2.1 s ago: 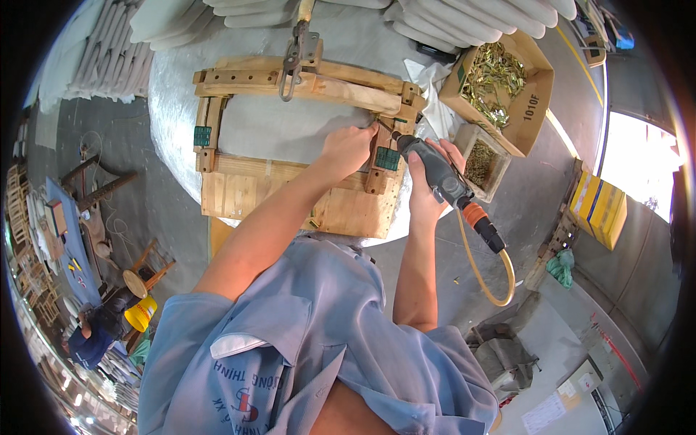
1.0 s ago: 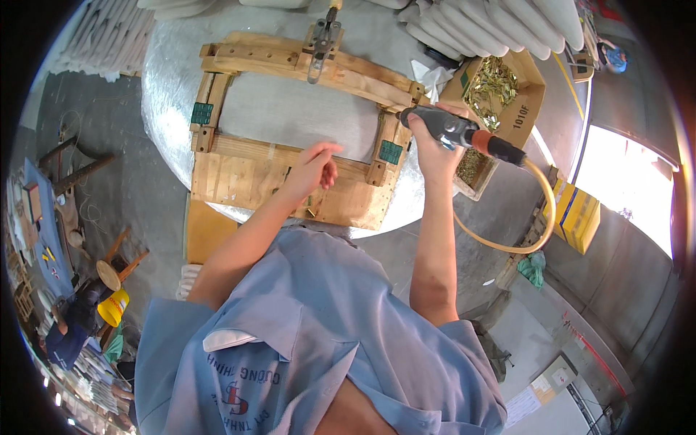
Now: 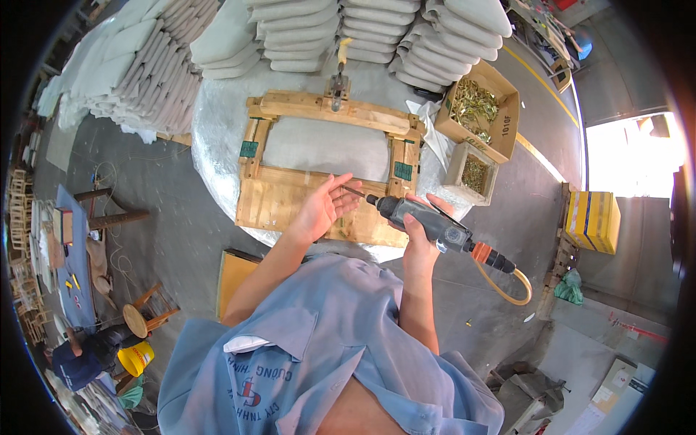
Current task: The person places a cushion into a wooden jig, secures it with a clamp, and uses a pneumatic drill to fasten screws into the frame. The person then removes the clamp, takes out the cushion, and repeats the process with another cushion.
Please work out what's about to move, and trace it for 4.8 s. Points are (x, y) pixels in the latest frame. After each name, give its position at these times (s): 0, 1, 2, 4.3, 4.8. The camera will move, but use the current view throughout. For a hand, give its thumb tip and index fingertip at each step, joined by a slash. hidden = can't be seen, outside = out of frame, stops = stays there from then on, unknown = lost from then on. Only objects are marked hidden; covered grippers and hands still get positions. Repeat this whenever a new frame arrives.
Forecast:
pneumatic drill: (433, 225) (430, 229) (439, 170) (445, 170) (448, 170)
left hand: (329, 175)/(351, 176) (331, 180)/(336, 184) (325, 146)/(328, 154) unknown
right hand: (408, 217)/(431, 195) (410, 220)/(432, 200) (413, 158)/(437, 147) (421, 160)/(444, 148) (423, 161)/(447, 150)

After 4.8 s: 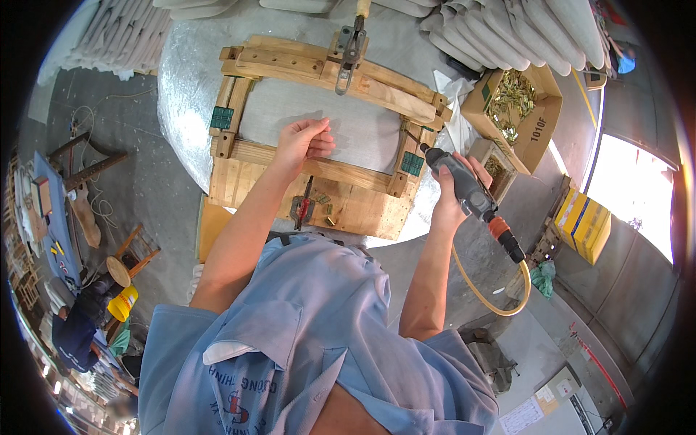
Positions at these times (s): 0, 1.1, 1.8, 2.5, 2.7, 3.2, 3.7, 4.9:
pneumatic drill: (468, 188) (474, 146) (411, 251) (341, 259) (342, 264) (336, 252) (325, 204) (267, 112)
right hand: (442, 168)/(474, 161) (434, 135)/(458, 123) (392, 234)/(431, 219) (314, 237)/(359, 219) (316, 244)/(365, 227) (311, 236)/(360, 219) (299, 187)/(342, 162) (241, 104)/(270, 76)

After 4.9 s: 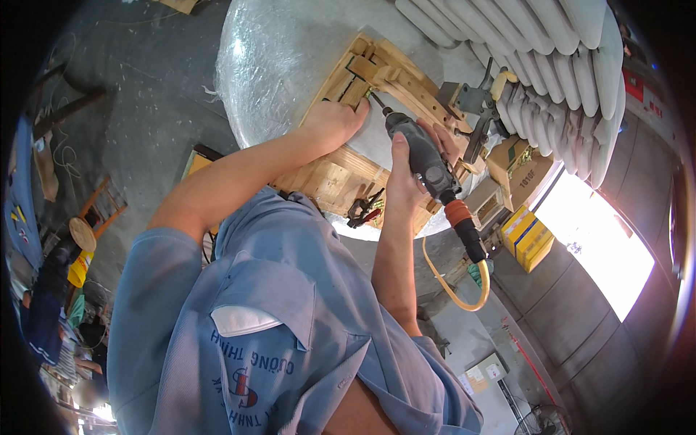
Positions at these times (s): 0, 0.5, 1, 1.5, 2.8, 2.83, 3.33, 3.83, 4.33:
pneumatic drill: (427, 163) (429, 127) (425, 115) (392, 210) (374, 252) (376, 251) (384, 247) (408, 245) (406, 238)
left hand: (349, 124)/(362, 101) (348, 120)/(356, 102) (349, 120)/(355, 102) (321, 91)/(327, 88) (301, 142)/(303, 149) (302, 143)/(304, 149) (312, 136)/(315, 139) (335, 139)/(330, 145) (356, 88)/(329, 57)
right hand: (397, 135)/(435, 128) (392, 102)/(427, 89) (394, 99)/(423, 87) (369, 184)/(401, 180) (351, 240)/(384, 232) (351, 240)/(384, 232) (363, 236)/(394, 227) (395, 235)/(417, 223) (388, 217)/(418, 212)

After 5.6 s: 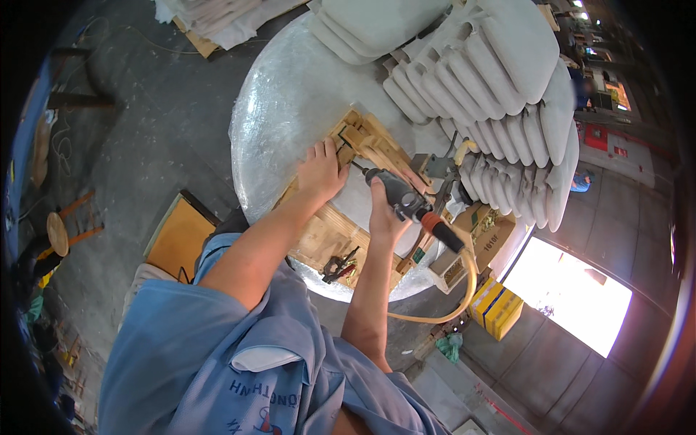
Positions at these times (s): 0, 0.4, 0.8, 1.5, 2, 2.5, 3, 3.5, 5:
pneumatic drill: (405, 199) (406, 189) (413, 262) (415, 262) (425, 268) stops
wooden jig crossbar: (391, 161) (391, 161) (391, 161) (391, 161) (391, 161) (391, 161) (391, 161) (391, 161) (394, 191)
yellow-handled toggle clamp: (445, 172) (445, 172) (445, 172) (445, 172) (445, 172) (429, 167) (443, 168) (450, 168) (450, 168)
left hand: (344, 166)/(326, 139) (347, 163)/(329, 137) (344, 162)/(325, 136) (331, 154)/(312, 126) (332, 158)/(311, 131) (334, 163)/(313, 135) (335, 159)/(314, 131) (337, 162)/(319, 132) (363, 191)/(375, 162)
right hand: (376, 180)/(401, 173) (379, 171)/(405, 161) (414, 257)/(423, 248) (420, 267)/(412, 252) (443, 248)/(434, 239) (456, 120)/(449, 125) (481, 119)/(471, 129) (415, 218)/(409, 217) (335, 281)/(334, 282)

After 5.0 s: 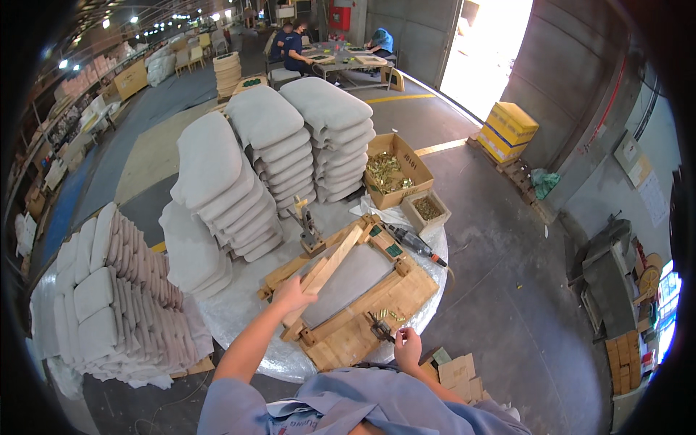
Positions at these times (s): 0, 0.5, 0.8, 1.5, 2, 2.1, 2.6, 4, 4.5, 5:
wooden jig crossbar: (326, 272) (277, 346) (258, 349) (262, 347) (258, 332) stops
grey cushion: (348, 283) (348, 283) (348, 283) (340, 284) (337, 282) (338, 280) (337, 281) (323, 285) (327, 294) (251, 353)
left hand: (316, 299)/(300, 283) (263, 368)/(263, 371) (255, 367)/(261, 370) (264, 330)/(244, 325) (270, 327)/(251, 316) (270, 327)/(251, 317) (306, 322)/(289, 301) (297, 305)/(285, 296) (310, 320)/(295, 305) (246, 404)/(233, 391)
right hand: (398, 332)/(401, 332) (374, 328)/(373, 317) (348, 313)/(347, 308) (354, 290)/(362, 298) (350, 281)/(355, 286) (351, 278)/(355, 282) (363, 298)/(366, 296) (384, 316)/(380, 315) (377, 314)/(373, 312) (360, 315)/(358, 311)

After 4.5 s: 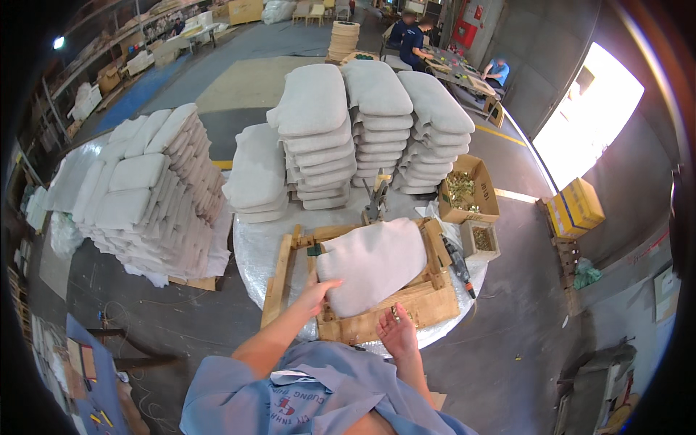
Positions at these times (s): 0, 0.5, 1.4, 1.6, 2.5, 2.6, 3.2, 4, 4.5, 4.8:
grey cushion: (371, 265) (272, 282) (253, 161) (259, 156) (262, 161) stops
left hand: (340, 284)/(331, 265) (237, 330)/(231, 313) (251, 190)/(242, 195) (253, 191)/(249, 194) outside outside outside/(507, 433) outside outside outside
right hand: (399, 308)/(397, 305) (383, 303)/(382, 299) (407, 306)/(400, 311) (405, 312)/(401, 313) (384, 286)/(397, 278) stops

